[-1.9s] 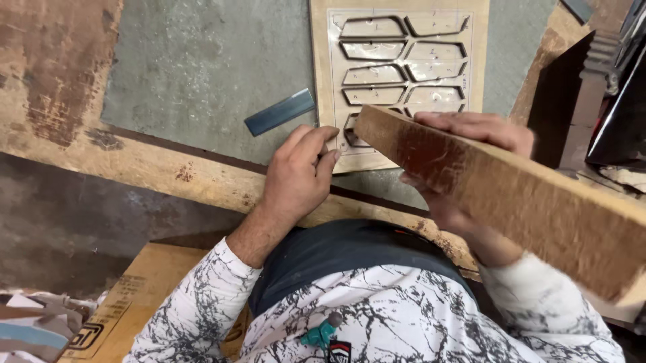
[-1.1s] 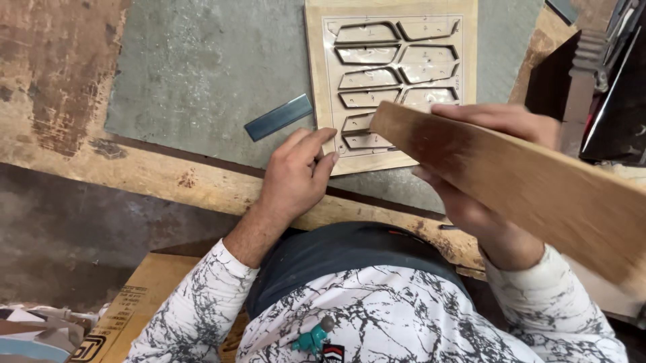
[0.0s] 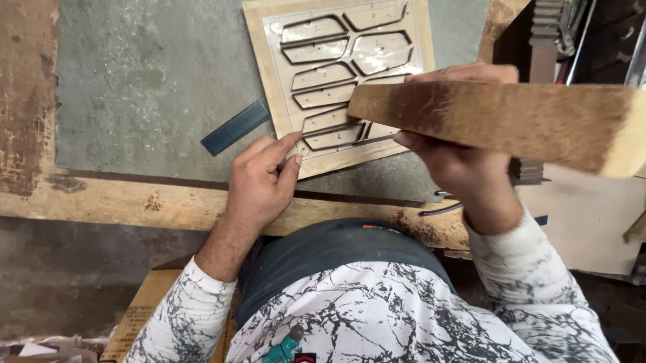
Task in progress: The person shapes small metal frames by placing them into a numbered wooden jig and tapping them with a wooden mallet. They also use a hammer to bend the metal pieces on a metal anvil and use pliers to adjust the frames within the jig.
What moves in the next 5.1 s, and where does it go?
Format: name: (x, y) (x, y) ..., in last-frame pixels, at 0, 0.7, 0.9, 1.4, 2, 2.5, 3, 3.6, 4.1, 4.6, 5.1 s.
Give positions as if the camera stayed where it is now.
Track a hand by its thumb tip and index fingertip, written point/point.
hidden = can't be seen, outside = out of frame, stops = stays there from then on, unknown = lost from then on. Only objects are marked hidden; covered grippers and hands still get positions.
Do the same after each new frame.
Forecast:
long wooden block mallet: (490, 121) (527, 73) (472, 95) (466, 91) (463, 105) (463, 105) (463, 105) (463, 105) (447, 99) (450, 73) (450, 73)
numbered wooden jig board: (341, 79) (341, 88) (348, 81) (348, 81) (347, 82) (344, 76) (346, 75) (352, 71) stops
blue steel strip: (234, 128) (234, 128) (234, 128) (249, 127) (235, 120) (239, 120) (232, 129) (339, 113) (431, 154) (497, 183) (500, 183)
small stack of blue steel strips: (234, 128) (234, 128) (234, 128) (248, 127) (233, 120) (237, 121) (227, 127) (246, 128) (263, 129) stops
left hand: (298, 155)/(299, 132) (311, 176)/(292, 137) (284, 156)/(265, 127) (252, 139)/(234, 124) (235, 134)/(213, 110) (234, 137)/(217, 121) (229, 137)/(213, 123) (325, 130)/(310, 126) (452, 172)/(438, 162) (475, 186)/(479, 170) (477, 184)/(478, 175)
right hand: (397, 127)/(436, 93) (448, 123)/(483, 88) (457, 107)/(484, 90) (439, 114)/(455, 88) (416, 137)/(425, 110) (416, 135)/(425, 106) (415, 140)/(427, 109) (524, 220)/(536, 213) (459, 175)/(479, 163) (496, 220)/(512, 217) (475, 202)/(504, 199)

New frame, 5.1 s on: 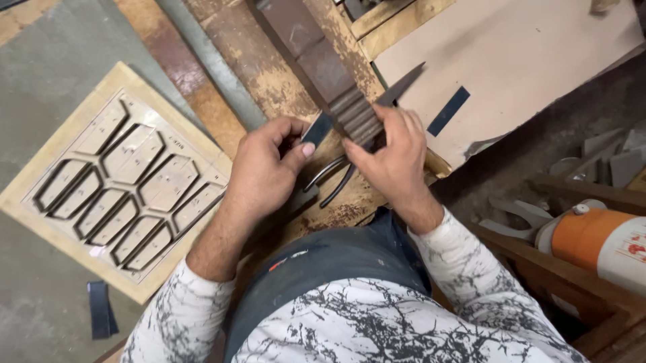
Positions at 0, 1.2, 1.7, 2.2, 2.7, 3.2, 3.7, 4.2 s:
wooden-handled pointed hammer: (394, 126) (436, 166) (452, 176) (442, 149) (443, 151) (443, 163) (428, 161) (404, 136)
blue steel strip: (315, 134) (345, 134) (347, 135) (344, 134) (346, 133) (352, 144) (351, 142) (301, 169)
left hand: (309, 147)/(307, 133) (342, 136)/(334, 134) (344, 137)/(337, 133) (344, 144)/(334, 138) (337, 137)/(326, 134) (348, 150)/(344, 137) (345, 146)/(342, 136) (299, 182)/(300, 168)
right hand: (349, 144)/(374, 110) (445, 212)/(468, 173) (447, 216)/(469, 182) (444, 195)/(462, 154) (443, 197)/(461, 154) (446, 206)/(466, 169) (439, 205)/(451, 180) (433, 152)/(449, 126)

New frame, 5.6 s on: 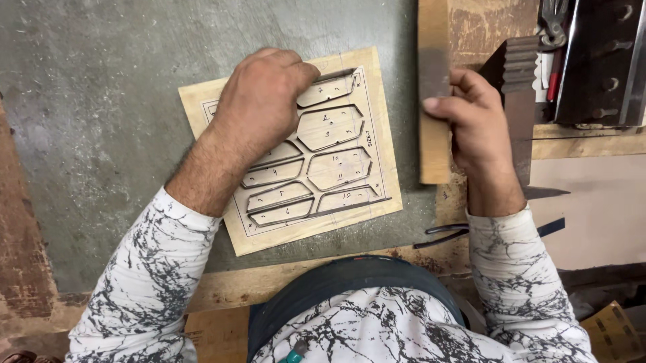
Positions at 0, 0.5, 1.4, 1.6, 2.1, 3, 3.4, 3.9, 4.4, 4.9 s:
long wooden block mallet: (435, 86) (516, 78) (493, 37) (492, 49) (485, 48) (453, 38) (451, 24) (447, 63) (450, 20) (472, 28)
numbered wooden jig board: (295, 151) (295, 151) (295, 151) (295, 151) (302, 153) (311, 147) (309, 147) (310, 149) (309, 148) (305, 145)
left hand: (290, 87)/(312, 77) (293, 85)/(313, 79) (301, 82)/(309, 91) (300, 85)/(309, 92) (279, 93)/(313, 68) (267, 72)/(264, 66) stops
right hand: (431, 104)/(434, 79) (507, 103)/(516, 73) (419, 74)/(471, 12) (422, 94)/(481, 34) (401, 90)/(440, 34) (351, 82)/(372, 36) (341, 77)/(360, 26) (335, 97)/(343, 51) (345, 68)/(358, 23) (378, 63)/(407, 23)

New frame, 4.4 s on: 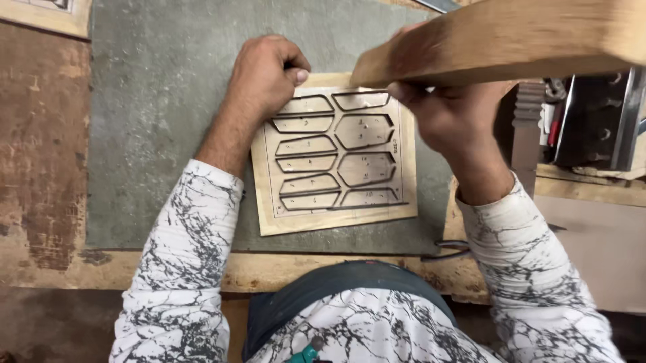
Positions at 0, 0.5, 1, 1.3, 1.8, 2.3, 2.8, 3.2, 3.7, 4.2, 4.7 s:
long wooden block mallet: (495, 42) (513, 53) (545, 62) (516, 49) (455, 119) (450, 132) stops
numbered wooden jig board: (333, 151) (330, 148) (329, 146) (329, 149) (339, 137) stops
wooden-handled pointed hammer: (563, 220) (563, 220) (563, 220) (563, 220) (563, 220) (563, 220) (563, 220) (602, 280) outside outside outside
blue steel strip: hidden hidden hidden hidden hidden (234, 186) (217, 171) (341, 199) (479, 229) (492, 240) (489, 243)
small stack of blue steel strips: (243, 201) (243, 201) (243, 201) (243, 201) (243, 201) (233, 193) (238, 199) stops
left hand: (304, 70)/(301, 66) (304, 73)/(301, 67) (302, 66)/(301, 63) (300, 68)/(299, 65) (208, 116)/(203, 108) (229, 194)/(213, 185) (216, 175)/(206, 164) (416, 242)/(406, 234) (473, 244)/(468, 233) (491, 245)/(484, 235) (489, 248)/(479, 238)
right hand: (391, 75)/(413, 35) (421, 74)/(456, 40) (427, 83)/(466, 45) (422, 77)/(460, 36) (438, 138)/(470, 121) (497, 172)/(513, 171) (545, 259)/(556, 259) (492, 274)/(516, 273) (535, 304)/(533, 298) (545, 337)/(589, 323) (545, 344)/(582, 326)

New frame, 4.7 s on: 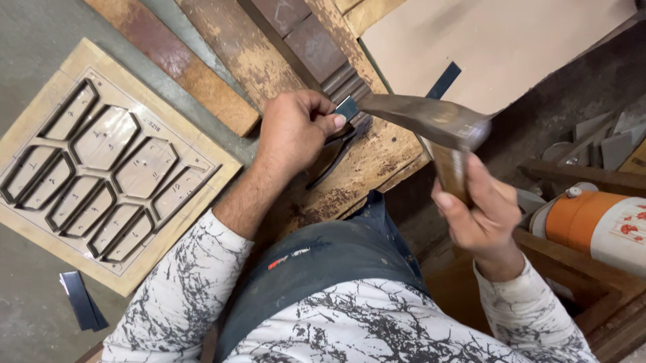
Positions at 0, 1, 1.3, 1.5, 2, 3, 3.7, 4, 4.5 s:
long wooden block mallet: (170, 55) (170, 55) (170, 55) (170, 55) (170, 55) (170, 55) (170, 55) (168, 52) (152, 29)
wooden-handled pointed hammer: (449, 156) (464, 131) (454, 136) (448, 139) (438, 147) (389, 111) (324, 179) stops
blue steel strip: (341, 114) (347, 110) (347, 122) (347, 126) (349, 125) (194, 163) (102, 172) (112, 186) (137, 147)
left hand: (343, 122)/(329, 117) (343, 127)/(324, 128) (341, 134)/(339, 119) (339, 130)/(341, 116) (340, 131)/(340, 122) (180, 217)/(154, 177) (87, 242)/(66, 219) (53, 237)/(34, 221) (69, 214)/(78, 207)
right hand: (440, 189)/(457, 147) (450, 179)/(480, 130) (445, 183)/(474, 136) (442, 184)/(469, 140) (435, 180)/(456, 142) (416, 119)/(425, 93) (180, 131)/(154, 71) (164, 120)/(146, 41) (119, 123)/(97, 63)

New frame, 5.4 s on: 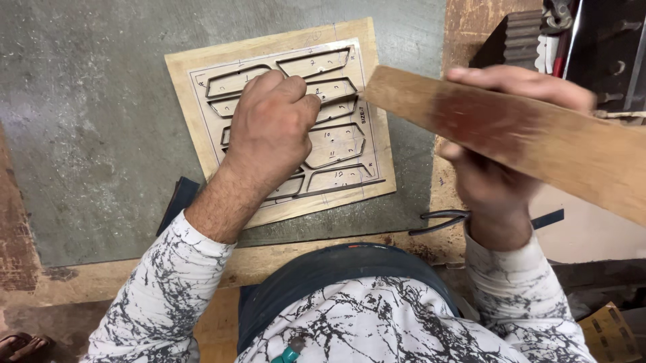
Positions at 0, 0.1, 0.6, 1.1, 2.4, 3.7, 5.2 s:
long wooden block mallet: (510, 136) (498, 127) (483, 141) (465, 122) (419, 102) (492, 94) (418, 87)
numbered wooden jig board: (285, 125) (285, 125) (294, 127) (303, 129) (299, 127) (294, 128) (297, 103)
blue steel strip: (336, 100) (335, 98) (310, 106) stops
small stack of blue steel strips: (179, 203) (179, 203) (179, 203) (179, 203) (179, 203) (179, 203) (188, 178)
left hand: (297, 106)/(312, 102) (297, 107)/(310, 107) (289, 121)/(315, 99) (274, 125)/(295, 82) (273, 134)/(262, 110) (274, 134)/(263, 110) (190, 182)/(170, 171)
right hand: (438, 147)/(515, 90) (413, 143)/(480, 89) (387, 144)/(454, 83) (353, 136)/(408, 74) (316, 128)/(334, 80) (374, 101)/(430, 49) (472, 161)/(487, 161)

